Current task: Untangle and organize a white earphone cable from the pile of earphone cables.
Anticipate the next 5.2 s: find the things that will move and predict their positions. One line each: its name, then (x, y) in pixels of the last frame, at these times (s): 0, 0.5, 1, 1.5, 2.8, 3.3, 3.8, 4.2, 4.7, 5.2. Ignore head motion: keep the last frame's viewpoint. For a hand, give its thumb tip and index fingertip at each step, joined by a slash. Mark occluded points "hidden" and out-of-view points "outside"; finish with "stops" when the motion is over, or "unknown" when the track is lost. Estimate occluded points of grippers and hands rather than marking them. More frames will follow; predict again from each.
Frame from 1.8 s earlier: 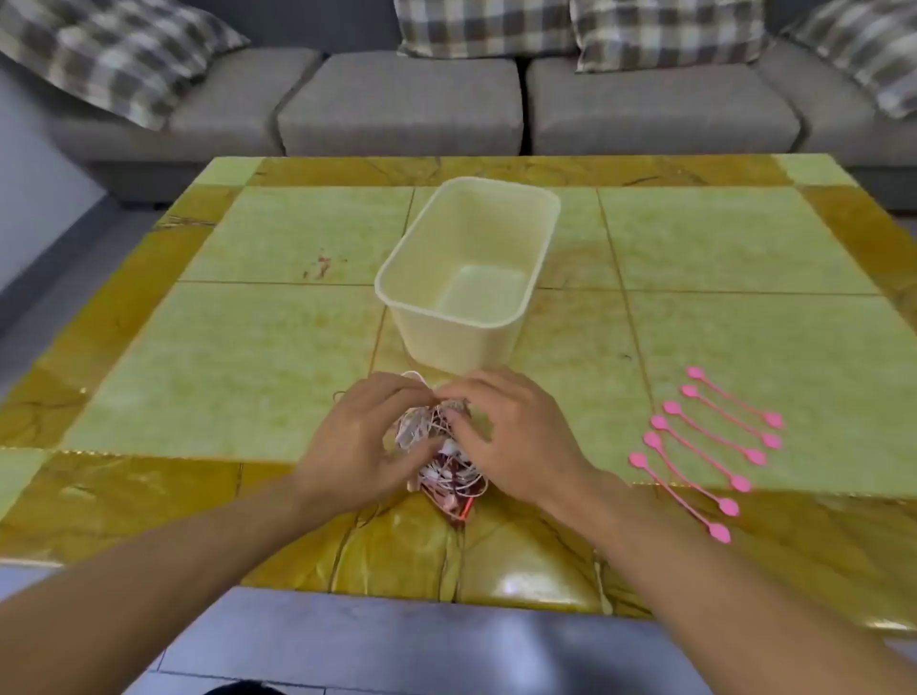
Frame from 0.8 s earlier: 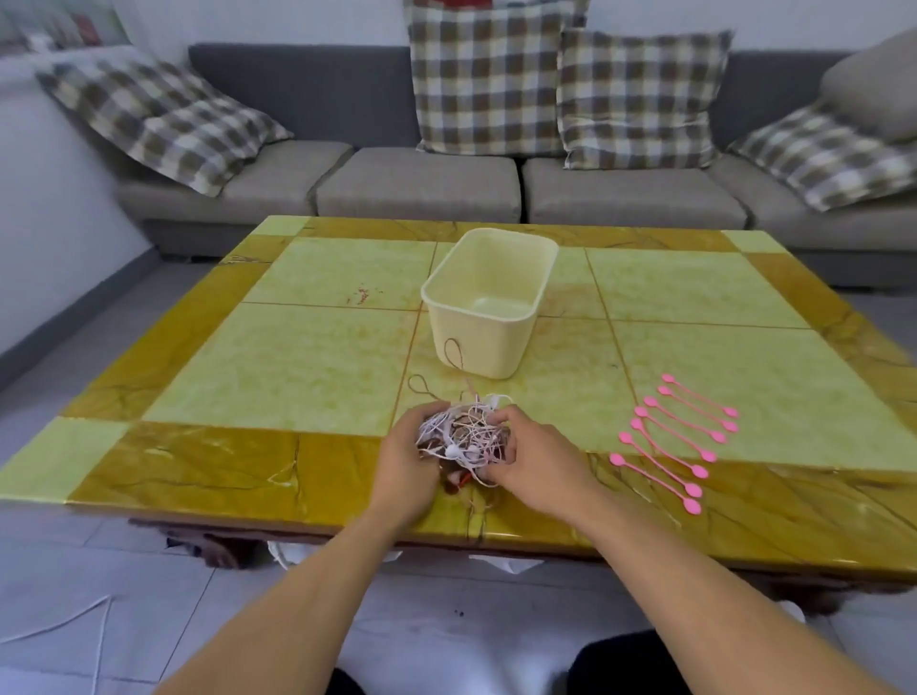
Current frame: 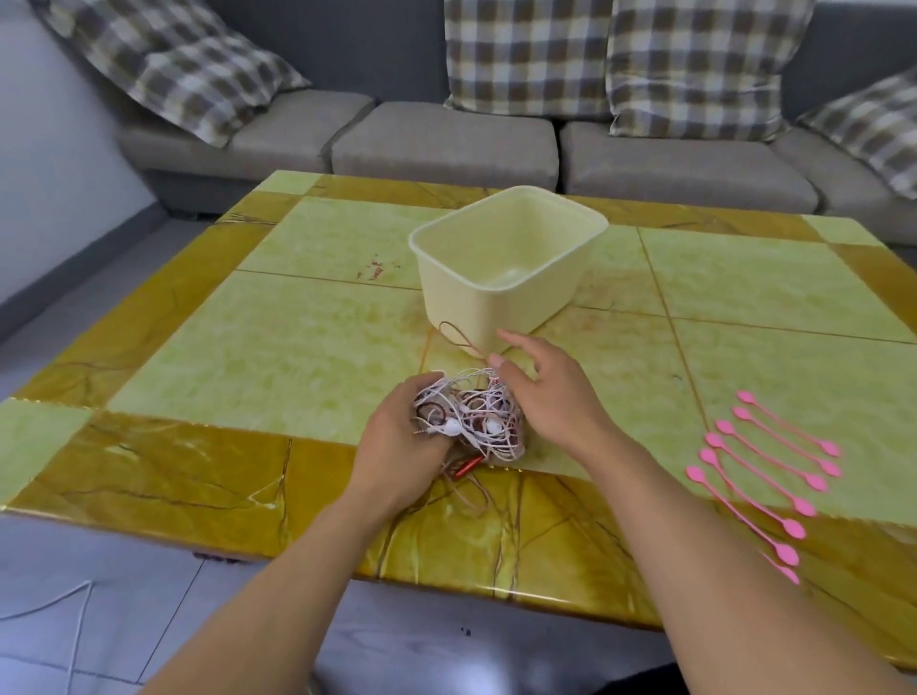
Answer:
tangled pile of earphone cables: (470, 418) (490, 417) (498, 456) (502, 462) (453, 445) (446, 431) (427, 435) (430, 441) (450, 440) (445, 443)
white earphone cable: hidden hidden hidden (512, 379) (504, 403) (507, 401) (576, 362) (547, 395) (507, 419) (504, 400)
left hand: (460, 432)/(445, 377) (483, 400)/(462, 351) (483, 411)/(466, 375) (422, 364)/(441, 378) (452, 412)/(465, 380) (445, 428)/(457, 391) (380, 412)/(399, 391) (391, 407)/(411, 391) (471, 439)/(474, 405) (467, 444)/(453, 434)
right hand: (492, 356)/(496, 324) (522, 395)/(508, 389) (512, 405)/(505, 382) (524, 362)/(530, 351) (521, 396)/(506, 363) (488, 411)/(498, 409) (683, 312)/(677, 323) (582, 394)/(584, 350) (495, 442)/(485, 399) (515, 391)/(511, 383)

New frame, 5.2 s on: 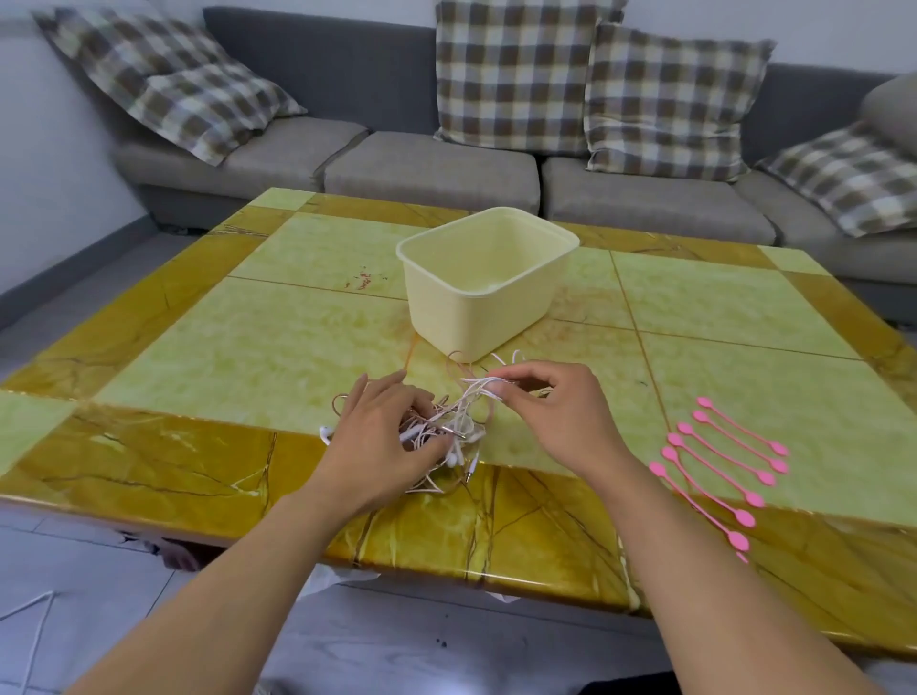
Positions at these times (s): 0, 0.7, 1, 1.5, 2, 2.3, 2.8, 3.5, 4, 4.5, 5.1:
tangled pile of earphone cables: (424, 433) (396, 427) (425, 434) (395, 414) (387, 412) (386, 411) (418, 408) (390, 418) (393, 417) (398, 417) (408, 415)
white earphone cable: (480, 391) (533, 367) (527, 386) (533, 379) (463, 423) (454, 422) (479, 390) (470, 428) (467, 433) (474, 418) (473, 409)
left hand: (445, 433)/(432, 424) (330, 398)/(354, 360) (390, 418)/(419, 351) (448, 438)/(444, 404) (463, 450)/(430, 439) (468, 460)/(432, 457) (383, 425)/(402, 365) (459, 462)/(451, 430) (465, 438)/(439, 435) (457, 440)/(439, 439) (439, 420)/(422, 431)
right hand: (490, 383)/(486, 376) (565, 355)/(559, 348) (543, 370)/(532, 361) (571, 373)/(549, 361) (474, 407)/(455, 392) (462, 403)/(458, 408) (488, 373)/(477, 367) (473, 411)/(461, 424) (467, 414)/(465, 433) (478, 387)/(478, 399) (481, 390)/(478, 403)

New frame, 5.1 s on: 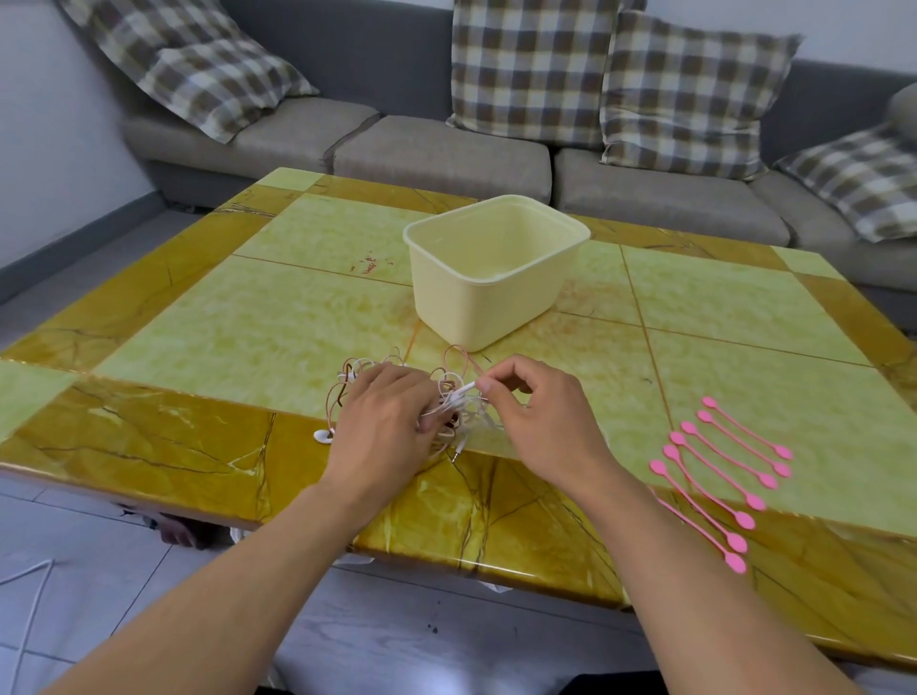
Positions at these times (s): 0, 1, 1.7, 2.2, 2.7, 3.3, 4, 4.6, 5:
tangled pile of earphone cables: (408, 401) (409, 404) (414, 411) (424, 415) (417, 412) (421, 420) (428, 421) (419, 405) (384, 394)
white earphone cable: (474, 398) (492, 410) (480, 412) (501, 406) (500, 409) (517, 425) (497, 410) (528, 427) (528, 466)
left hand: (439, 408)/(422, 418) (451, 390)/(449, 424) (435, 389)/(438, 389) (402, 400)/(425, 395) (450, 393)/(448, 383) (410, 376)/(416, 391) (400, 386)/(423, 352) (398, 398)/(392, 352) (339, 404)/(363, 345)
right hand: (483, 379)/(479, 392) (489, 366)/(476, 371) (474, 380)/(466, 385) (526, 353)/(513, 358) (501, 362)/(488, 365) (540, 372)/(541, 363) (486, 360)/(488, 382) (552, 310)/(545, 326) (498, 372)/(496, 385)

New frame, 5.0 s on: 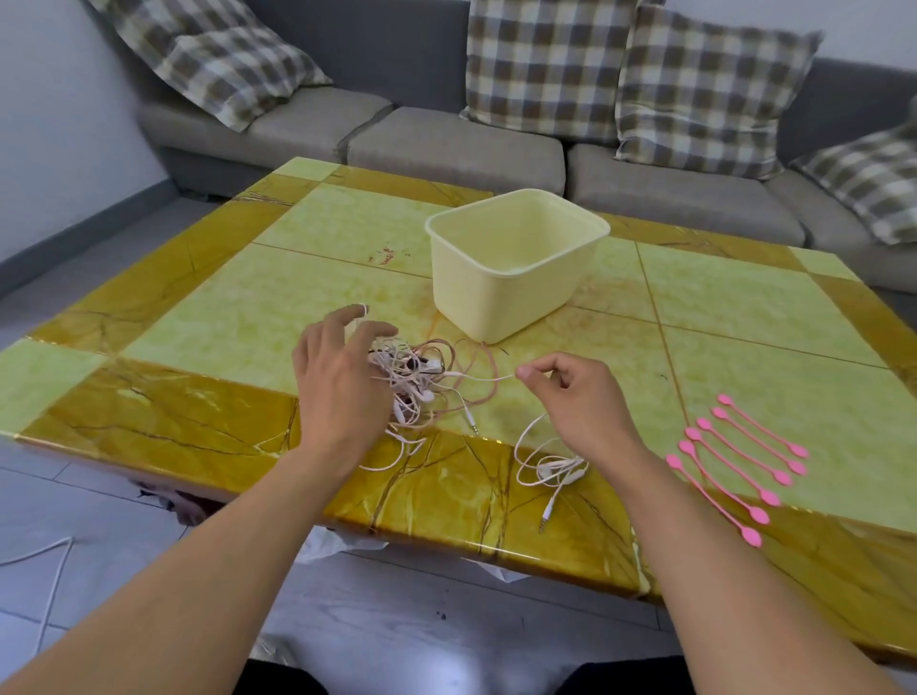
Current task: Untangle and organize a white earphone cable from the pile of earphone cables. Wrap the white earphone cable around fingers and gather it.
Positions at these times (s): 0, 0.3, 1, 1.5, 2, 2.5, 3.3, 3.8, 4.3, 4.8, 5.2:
tangled pile of earphone cables: (408, 381) (415, 380) (414, 369) (356, 379) (349, 375) stops
white earphone cable: (547, 456) (533, 457) (563, 419) (539, 436) (545, 453) (525, 451) (526, 440) (510, 433) (511, 444) (513, 437) (525, 452)
left hand: (363, 390)/(387, 334) (422, 388)/(428, 367) (414, 366)/(422, 327) (464, 418)/(448, 385) (516, 424)/(502, 409) (482, 384)/(491, 397) (530, 406)/(525, 395) (497, 387)/(501, 389) (484, 377)/(497, 372) (490, 377)/(502, 379) (524, 441)/(526, 448)
right hand: (519, 364)/(518, 376) (501, 366)/(501, 376) (582, 324)/(578, 330) (542, 355)/(557, 337) (549, 423)/(553, 440) (529, 473)/(534, 473) (537, 407)/(543, 405) (539, 405)/(537, 397) (535, 420)/(532, 398) (540, 412)/(536, 405) (540, 416)/(540, 412)

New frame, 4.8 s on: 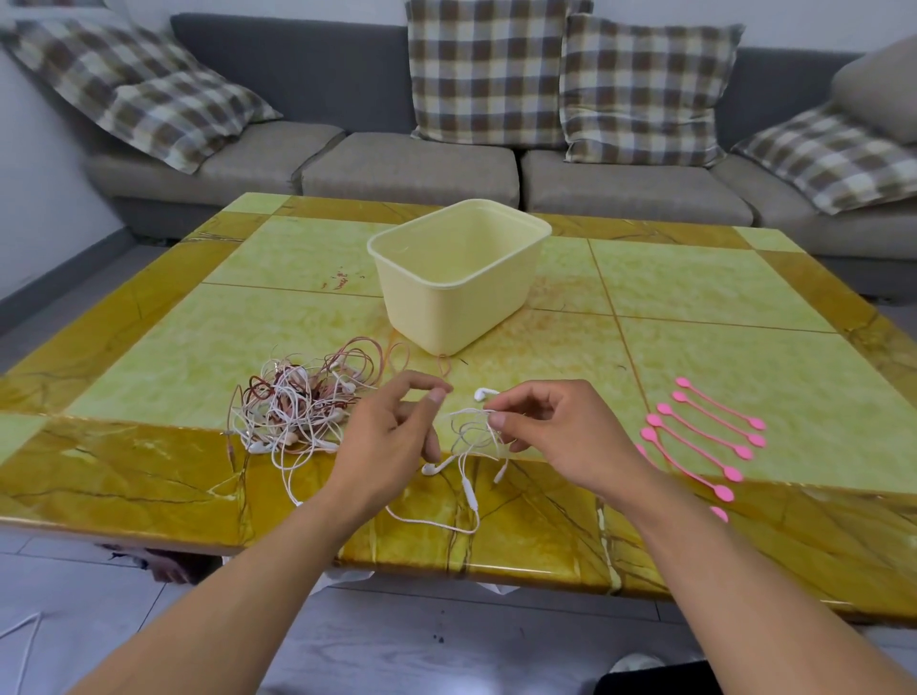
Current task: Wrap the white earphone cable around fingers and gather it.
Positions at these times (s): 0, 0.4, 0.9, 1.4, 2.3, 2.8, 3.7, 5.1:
white earphone cable: (467, 447) (481, 461) (457, 447) (454, 449) (454, 439) (451, 438) (456, 431) (464, 400)
left hand: (437, 390)/(450, 390) (479, 450)/(482, 457) (425, 380)/(427, 396) (454, 405)/(435, 418) (453, 399)/(451, 376) (428, 391)/(427, 371) (441, 371)/(465, 405) (434, 356)/(442, 415)
right hand: (492, 419)/(488, 412) (492, 423)/(491, 419) (525, 430)/(492, 417) (471, 394)/(468, 397) (465, 397)/(468, 380) (491, 379)/(488, 380) (501, 360)/(504, 348) (497, 383)/(492, 372)

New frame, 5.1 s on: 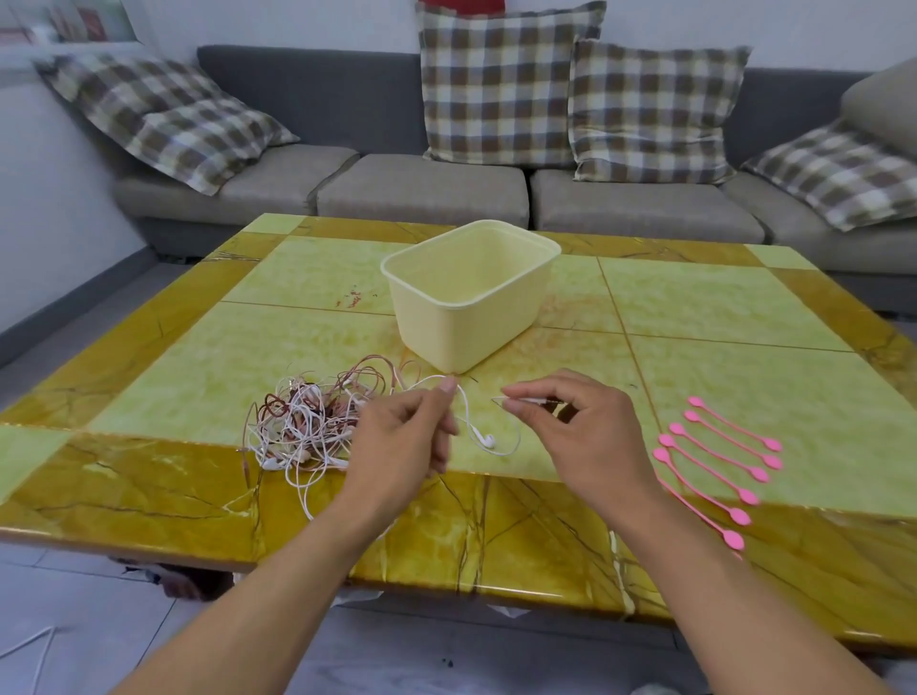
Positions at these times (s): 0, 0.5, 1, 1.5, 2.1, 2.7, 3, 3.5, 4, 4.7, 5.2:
white earphone cable: (474, 420) (462, 443) (494, 415) (503, 509) (484, 441) (469, 438) (438, 456) (504, 468) (511, 478) (479, 473) (443, 452)
left hand: (445, 376)/(452, 435) (452, 388)/(459, 386) (491, 411)/(503, 445) (437, 379)/(450, 350) (473, 401)/(522, 447) (463, 394)/(488, 360) (431, 404)/(422, 359) (499, 424)/(506, 462) (472, 409)/(435, 447) (443, 372)/(493, 360) (428, 400)/(415, 348)
right hand: (507, 403)/(502, 392) (489, 467)/(488, 446) (543, 373)/(532, 377) (493, 457)/(475, 453) (514, 396)/(516, 417) (476, 420)/(459, 425) (452, 476)/(437, 484) (513, 390)/(510, 403) (477, 434)/(480, 432) (478, 423)/(466, 440) (464, 466)/(459, 489)

